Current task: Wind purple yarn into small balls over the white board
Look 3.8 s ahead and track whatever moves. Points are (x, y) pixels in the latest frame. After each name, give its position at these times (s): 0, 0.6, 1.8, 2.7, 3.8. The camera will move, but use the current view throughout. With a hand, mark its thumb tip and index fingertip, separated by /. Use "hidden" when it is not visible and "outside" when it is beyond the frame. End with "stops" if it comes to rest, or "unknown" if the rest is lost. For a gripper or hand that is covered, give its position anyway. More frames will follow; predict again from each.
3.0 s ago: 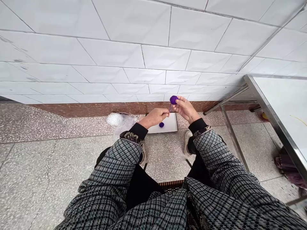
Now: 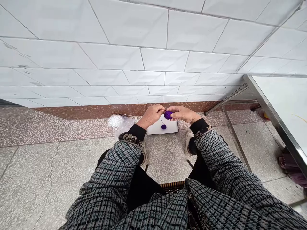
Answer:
larger purple yarn ball: (168, 115) (169, 118) (172, 107) (174, 103) (169, 121)
smaller purple yarn ball: (164, 127) (157, 130) hidden (164, 133) (157, 134)
left hand: (164, 110)/(163, 114) (165, 111)/(164, 115) (170, 119)/(168, 123) (168, 119)/(166, 123) (166, 117)/(165, 120)
right hand: (169, 116)/(167, 112) (170, 120)/(168, 115) (171, 108)/(174, 104) (172, 105)/(176, 102) (169, 124)/(168, 118)

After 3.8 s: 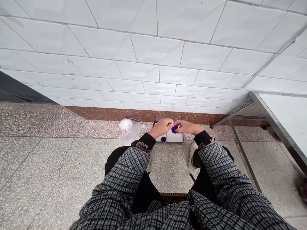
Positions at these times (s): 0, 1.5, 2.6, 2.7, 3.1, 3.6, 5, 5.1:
larger purple yarn ball: (175, 129) (174, 129) (179, 114) (178, 118) (179, 117) (176, 127) (179, 119) (177, 123)
right hand: (176, 131)/(175, 126) (176, 132)/(174, 127) (178, 118)/(180, 114) (176, 122)/(179, 118) (180, 119)/(178, 115) (177, 129)/(174, 123) (178, 123)/(178, 118) (177, 126)/(176, 121)

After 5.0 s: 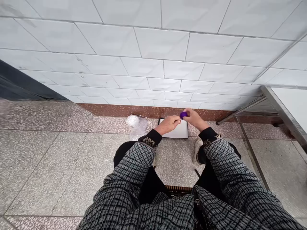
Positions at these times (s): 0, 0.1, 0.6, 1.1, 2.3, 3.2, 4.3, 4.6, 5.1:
larger purple yarn ball: (184, 115) (182, 120) (183, 113) (184, 112) (186, 110) (183, 117) (183, 117) (180, 121) (183, 117)
right hand: (182, 119)/(183, 114) (181, 122)/(181, 117) (182, 116)/(183, 112) (184, 114)/(184, 110) (186, 111)/(186, 108) (181, 122)/(182, 117) (181, 121)/(180, 115) (182, 124)/(180, 120) (182, 120)/(184, 115)

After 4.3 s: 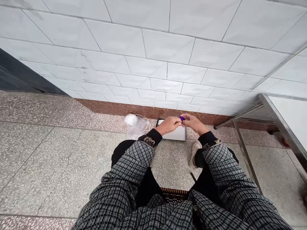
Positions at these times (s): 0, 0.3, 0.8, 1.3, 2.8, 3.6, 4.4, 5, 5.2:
larger purple yarn ball: (182, 119) (179, 123) (183, 119) (186, 113) (184, 124) (188, 113) (184, 116) (185, 115) (181, 123)
right hand: (180, 123)/(179, 117) (181, 126)/(179, 121) (181, 121)/(183, 117) (185, 115)/(187, 112) (185, 125)/(182, 119) (188, 113)/(189, 111) (184, 117)/(184, 114) (185, 117)/(185, 114) (180, 127)/(181, 122)

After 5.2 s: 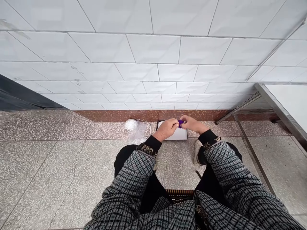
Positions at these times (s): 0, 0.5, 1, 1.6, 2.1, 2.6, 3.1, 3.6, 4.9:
larger purple yarn ball: (180, 123) (181, 122) (181, 116) (182, 118) (179, 127) (178, 130) (181, 124) (181, 124) (182, 116)
smaller purple yarn ball: hidden hidden hidden (167, 137) (172, 138) (175, 138) (179, 138) stops
right hand: (179, 127)/(180, 122) (181, 126)/(181, 121) (181, 117)/(182, 113) (182, 119)/(180, 115) (181, 130)/(177, 124) (181, 132)/(177, 126) (181, 128)/(180, 122) (181, 129)/(179, 123) (181, 120)/(183, 115)

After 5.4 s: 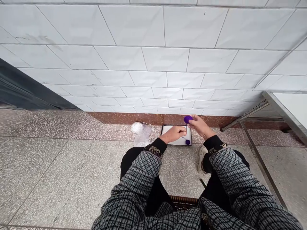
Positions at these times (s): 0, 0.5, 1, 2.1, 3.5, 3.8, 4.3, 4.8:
larger purple yarn ball: (188, 119) (190, 117) (185, 129) (187, 120) (185, 131) (186, 129) (186, 127) (188, 119)
left hand: (185, 131)/(183, 135) (184, 130)/(183, 134) (183, 128)/(182, 131) (184, 130)/(184, 134) (183, 129)/(182, 132) (181, 125)/(181, 128) (183, 128)/(183, 131) (185, 131)/(184, 134)
right hand: (187, 123)/(189, 118) (189, 119)/(192, 116) (185, 131)/(185, 126) (186, 122)/(188, 118) (186, 134)/(184, 129) (187, 131)/(184, 126) (185, 130)/(186, 124) (187, 123)/(189, 120)

